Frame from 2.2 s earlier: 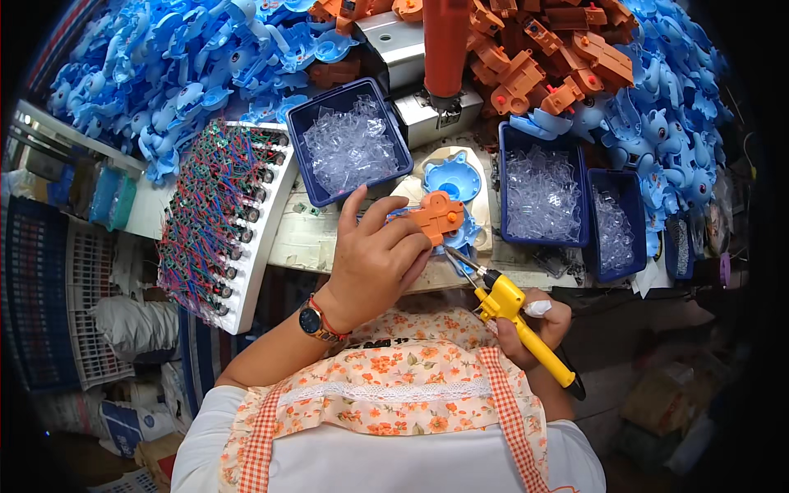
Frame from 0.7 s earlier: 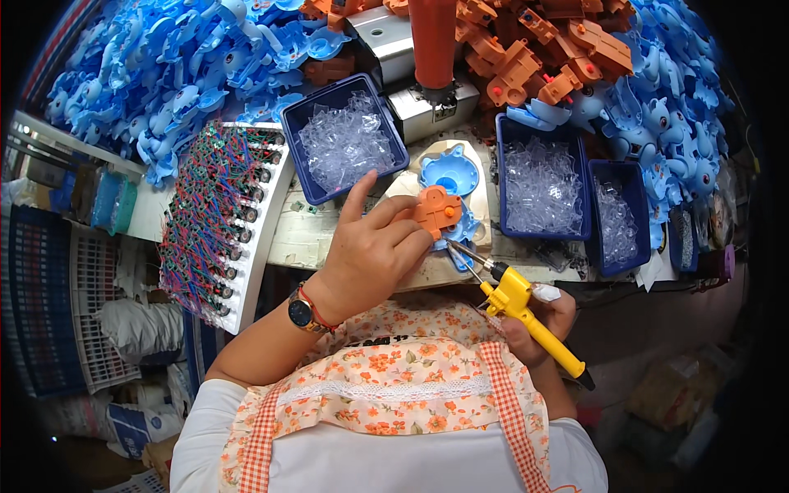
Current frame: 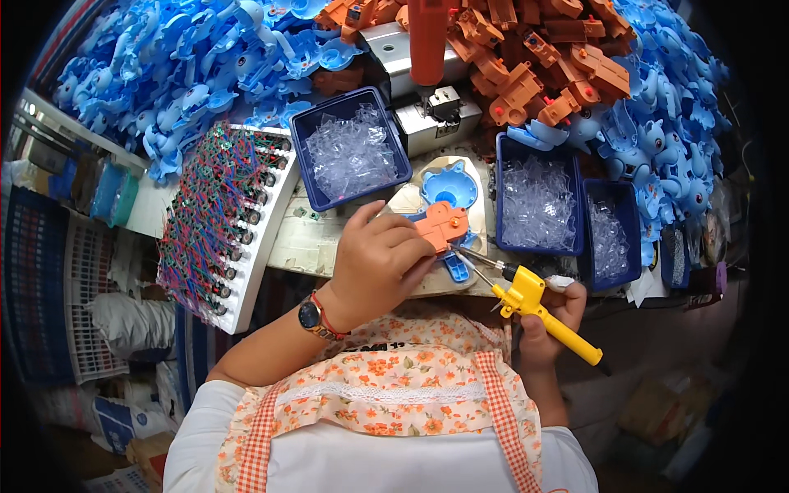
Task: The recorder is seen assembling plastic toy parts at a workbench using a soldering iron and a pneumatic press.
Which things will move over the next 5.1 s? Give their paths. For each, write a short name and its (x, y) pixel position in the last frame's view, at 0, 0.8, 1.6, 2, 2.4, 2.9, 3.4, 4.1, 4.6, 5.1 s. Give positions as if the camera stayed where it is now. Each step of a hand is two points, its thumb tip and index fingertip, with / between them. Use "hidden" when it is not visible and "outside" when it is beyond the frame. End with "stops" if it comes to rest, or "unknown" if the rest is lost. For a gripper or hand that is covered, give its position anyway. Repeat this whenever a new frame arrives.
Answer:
yellow soldering iron: (528, 298) (518, 310) (515, 307) (517, 308) (515, 307) (514, 308) (515, 308) (517, 308) (529, 301) (568, 285)
right hand: (525, 325)/(554, 282) (507, 331)/(554, 301) (502, 329)/(548, 301) (506, 328)/(552, 301) (502, 327)/(548, 303) (502, 329)/(550, 304) (502, 331)/(550, 304) (505, 329)/(553, 302) (535, 316)/(566, 286) (596, 273)/(581, 263)

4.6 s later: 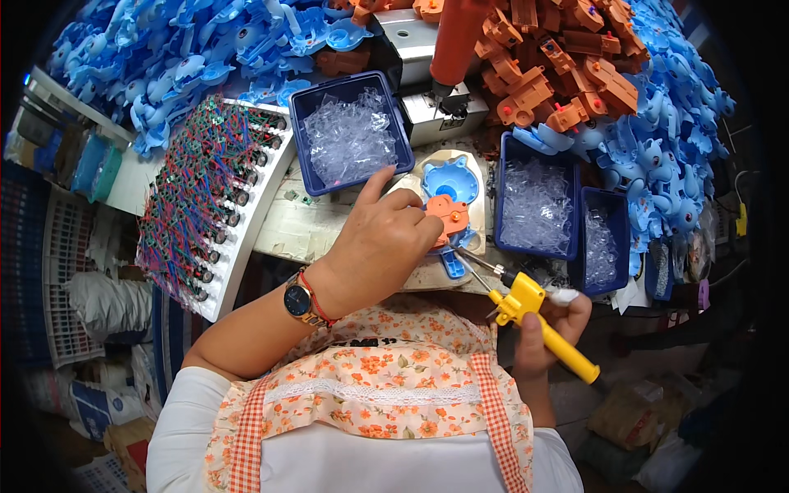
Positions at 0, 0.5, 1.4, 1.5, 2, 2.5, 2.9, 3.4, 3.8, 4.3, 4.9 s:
yellow soldering iron: (526, 303) (558, 289) (677, 322) (671, 305) (662, 287) stops
orange plastic gearbox: (441, 219) (437, 221) (421, 226) (429, 228) (426, 229) (426, 233) (420, 220) (434, 256) (420, 268) (415, 277) (417, 275)
wire harness with small speaker: hidden hidden hidden hidden hidden (349, 230) (345, 237) (356, 235) (287, 212) (303, 201) (306, 209)
left hand: (428, 240)/(424, 234) (422, 242)/(422, 237) (386, 233)/(401, 225) (386, 235)/(402, 227) (338, 238)/(346, 223) (342, 266)/(345, 252) (324, 229)/(424, 285) (321, 206)/(367, 175) (356, 227)/(352, 164) (373, 231)/(364, 166) (352, 214)/(370, 177)
right hand: (527, 318)/(559, 290) (585, 279)/(571, 269) (680, 312)/(687, 319) (675, 295)/(683, 302) (637, 297)/(636, 292) (470, 241)/(435, 208) (469, 205)/(438, 182) (489, 266)/(459, 246) (454, 276)/(441, 271) (440, 303)/(429, 287) (419, 224)/(409, 218)

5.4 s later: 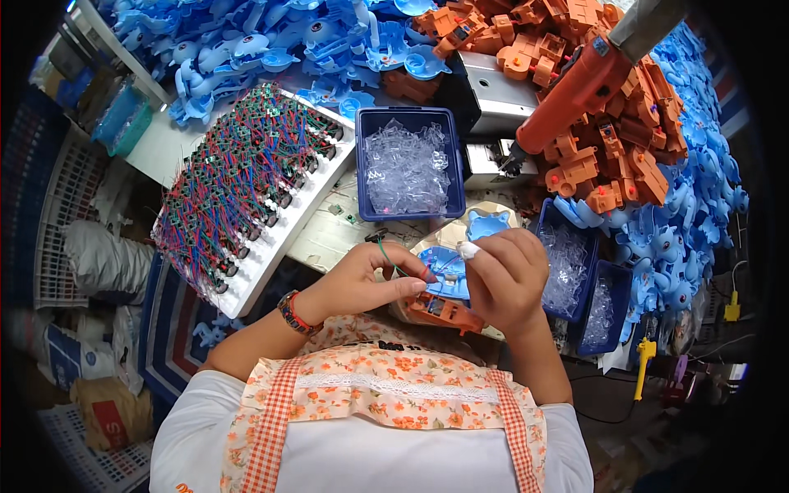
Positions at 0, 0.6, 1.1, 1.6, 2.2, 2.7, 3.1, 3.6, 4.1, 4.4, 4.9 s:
orange plastic gearbox: (445, 311) (445, 311) (445, 311) (445, 311) (450, 299) (461, 274) (466, 281) (462, 283) (461, 282) (461, 283) (457, 277)
wire harness with small speaker: (376, 237) (384, 239) (388, 247) (388, 239) (397, 205) (401, 196) (391, 205) (387, 226) (399, 240) (407, 239) (406, 226)
left hand: (420, 287)/(428, 280) (430, 271)/(434, 261) (427, 278)/(436, 269) (426, 271)/(434, 263) (436, 243)/(438, 237) (439, 230)/(444, 222) (434, 233)/(443, 223) (426, 293)/(445, 226) (439, 301)/(457, 228) (441, 299)/(462, 223) (444, 300)/(467, 226)
right hand: (470, 259)/(472, 256) (462, 273)/(461, 266) (460, 271)/(460, 267) (461, 270)/(454, 264) (465, 318)/(454, 304) (478, 292)/(464, 278) (484, 301)/(468, 287) (483, 304)/(466, 291) (484, 306)/(469, 286) (484, 304)/(493, 278) (476, 301)/(488, 277)

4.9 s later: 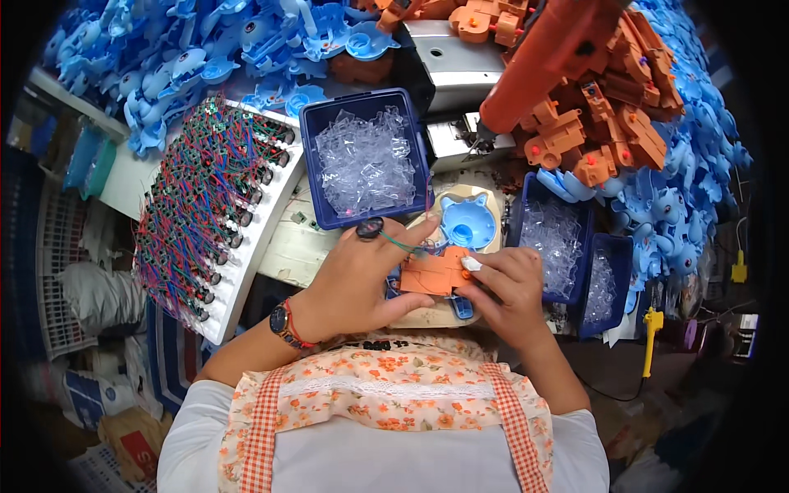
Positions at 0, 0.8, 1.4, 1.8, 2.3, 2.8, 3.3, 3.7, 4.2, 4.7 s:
orange plastic gearbox: (436, 272) (440, 271) (442, 269) (438, 269) (437, 270) (437, 270) (416, 271) stops
wire harness with small speaker: (370, 228) (392, 241) (476, 235) (462, 231) (463, 230) (439, 242) (394, 247) (397, 255) stops
left hand: (423, 300)/(438, 219) (421, 286)/(440, 257) (413, 278)/(425, 254) (397, 277)/(411, 257) (393, 263)/(395, 247) (383, 263)/(389, 245) (377, 244)/(384, 248) (383, 257)/(381, 266) (383, 256)/(377, 266) (383, 267)/(379, 266)
right hand: (462, 294)/(471, 267) (391, 257)/(383, 215) (488, 230)/(480, 219) (474, 236)/(467, 226) (467, 240)/(471, 227) (475, 249)/(466, 239) (401, 269)/(394, 240) (415, 269)/(411, 263) (412, 272)/(413, 268) (411, 275)/(412, 268)

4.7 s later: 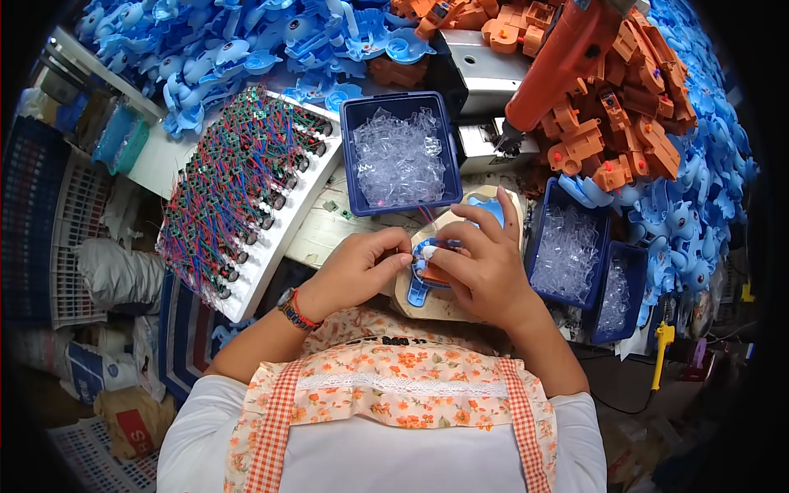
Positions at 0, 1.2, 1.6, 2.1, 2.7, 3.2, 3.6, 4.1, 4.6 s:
wire harness with small speaker: (422, 253) (426, 250) (439, 249) (454, 244) (454, 248) (447, 249) (446, 249) (449, 250) (441, 250)
left hand: (409, 260)/(405, 259) (420, 266)/(394, 255) (419, 265)/(403, 248) (435, 231)/(434, 221) (441, 241)/(439, 231) (438, 237)/(431, 221) (437, 232)/(429, 220) (436, 265)/(440, 235) (411, 249)/(413, 226)
right hand: (435, 268)/(438, 261) (455, 276)/(442, 264) (469, 268)/(471, 259) (466, 281)/(458, 277) (459, 261)/(467, 257) (449, 263)/(460, 259) (452, 269)/(465, 265) (460, 261)/(469, 256) (462, 271)/(471, 261)

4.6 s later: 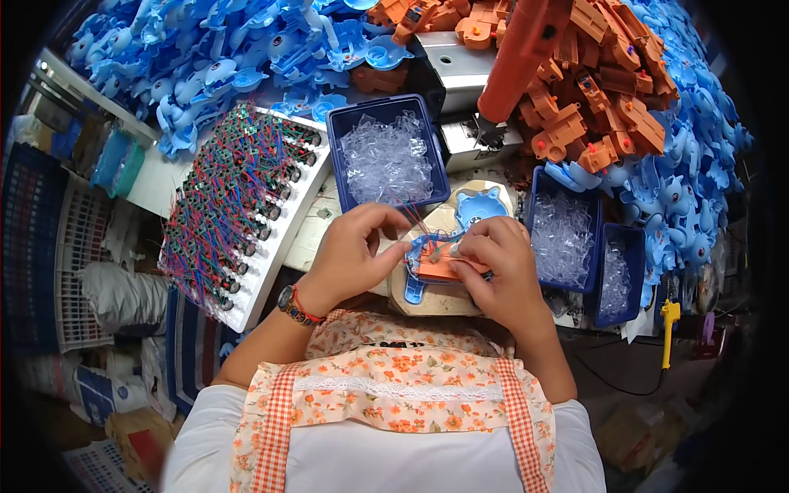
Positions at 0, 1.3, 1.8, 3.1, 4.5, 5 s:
orange plastic gearbox: (448, 263) (444, 264) (443, 263) hidden (464, 258) (465, 257)
wire harness with small speaker: (434, 246) (432, 247) (430, 248) (421, 256) (478, 227) (479, 228)
left hand: (404, 249)/(405, 226) (399, 268)/(400, 258) (397, 263)/(396, 255) (420, 281)/(409, 238) (435, 278)/(459, 264) (443, 286)/(459, 256)
right hand: (456, 265)/(464, 255) (445, 265)/(450, 252) (444, 266)/(450, 251) (431, 275)/(427, 252) (479, 285)/(483, 257) (477, 294)/(488, 282)

